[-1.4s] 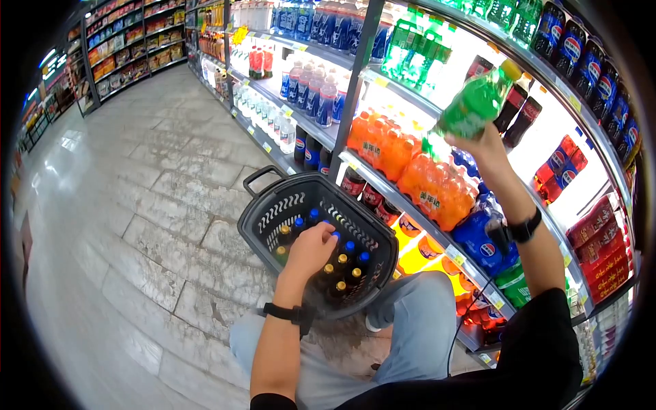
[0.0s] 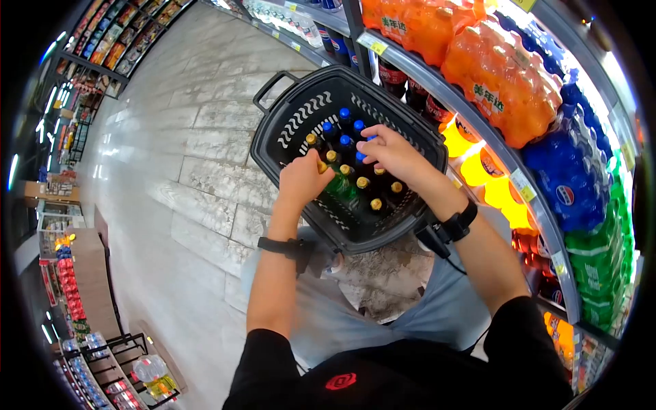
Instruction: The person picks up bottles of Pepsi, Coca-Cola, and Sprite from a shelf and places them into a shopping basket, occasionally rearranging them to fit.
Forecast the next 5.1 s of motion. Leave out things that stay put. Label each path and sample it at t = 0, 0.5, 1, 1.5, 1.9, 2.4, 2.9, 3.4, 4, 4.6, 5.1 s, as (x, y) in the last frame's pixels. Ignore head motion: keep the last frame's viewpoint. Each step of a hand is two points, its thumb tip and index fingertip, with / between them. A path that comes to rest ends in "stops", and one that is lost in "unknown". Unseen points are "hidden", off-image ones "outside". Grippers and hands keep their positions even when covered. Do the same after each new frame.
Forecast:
green Sprite bottle with yellow cap: (337, 183) (336, 191) hidden hidden hidden (322, 180) stops
green Sprite bottle with yellow cap: hidden hidden hidden hidden hidden hidden hidden hidden (372, 109) (327, 196) (345, 198)
left hand: (331, 168)/(315, 163) (338, 189)/(329, 178) (359, 171)/(347, 162) (356, 172)/(349, 157) (341, 174)/(335, 159) (346, 172)/(338, 163) (351, 174)/(345, 164) (335, 182)/(330, 171) (319, 180)/(313, 154) (311, 176)/(302, 167) (342, 189)/(332, 180)
right hand: (354, 145)/(360, 136) (368, 133)/(371, 125) (355, 141)/(358, 137) (368, 127)/(370, 112) unknown

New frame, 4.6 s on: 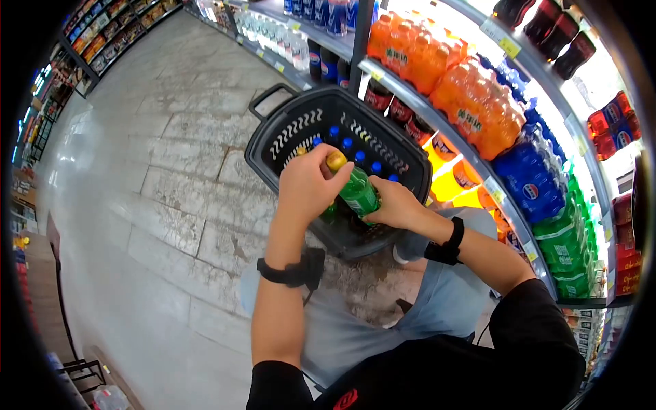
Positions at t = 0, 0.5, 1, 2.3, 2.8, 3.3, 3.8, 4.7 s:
green Sprite bottle with yellow cap: (355, 189) (356, 200) (351, 213) hidden hidden hidden hidden hidden
green Sprite bottle with yellow cap: hidden hidden hidden outside outside outside outside (390, 181)
left hand: (350, 165)/(337, 159) (351, 191)/(340, 183) (347, 209)/(344, 201) (370, 169)/(365, 153) (363, 170)/(356, 151) (363, 165)/(356, 148) (360, 173)/(354, 155) (378, 171)/(377, 155)
right hand: (367, 217)/(366, 186) (395, 135)/(391, 135) (400, 131)/(394, 129) (434, 53)/(435, 43) outside outside outside (391, 203)/(388, 165)

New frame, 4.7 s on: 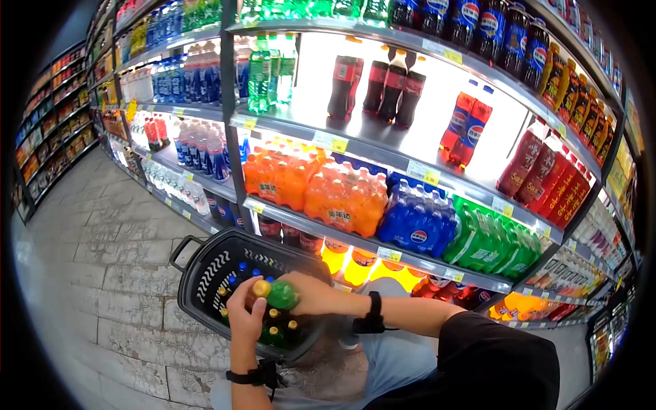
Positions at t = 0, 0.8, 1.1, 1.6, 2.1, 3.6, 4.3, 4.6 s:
green Sprite bottle with yellow cap: (279, 295) (272, 318) (291, 327) (295, 331) (298, 328) hidden hidden hidden
left hand: (264, 292)/(262, 281) (272, 301)/(261, 301) (289, 320)/(279, 316) (294, 335)/(287, 327) (296, 309)/(289, 308) (291, 311)/(280, 310) stops
right hand: (291, 308)/(277, 284) (280, 263)/(279, 254) (280, 260)/(280, 250) (288, 244)/(288, 236) (282, 254)/(282, 247) (284, 298)/(280, 291) stops

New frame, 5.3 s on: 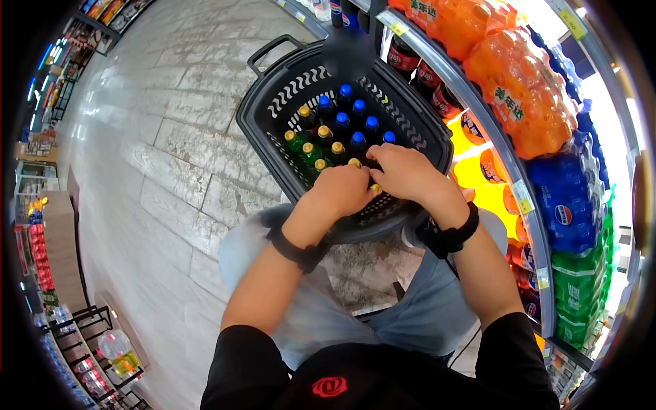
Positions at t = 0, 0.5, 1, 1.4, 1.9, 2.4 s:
left hand: (372, 191)/(359, 181) (374, 191)/(360, 180) (391, 186)/(378, 177) (405, 189)/(392, 178) (373, 194)/(362, 182) (344, 195)/(333, 187)
right hand: (374, 170)/(373, 155) (375, 170)/(374, 158) (392, 168)/(385, 158) (404, 174)/(399, 161) (372, 178)/(369, 168) (340, 184)/(334, 173)

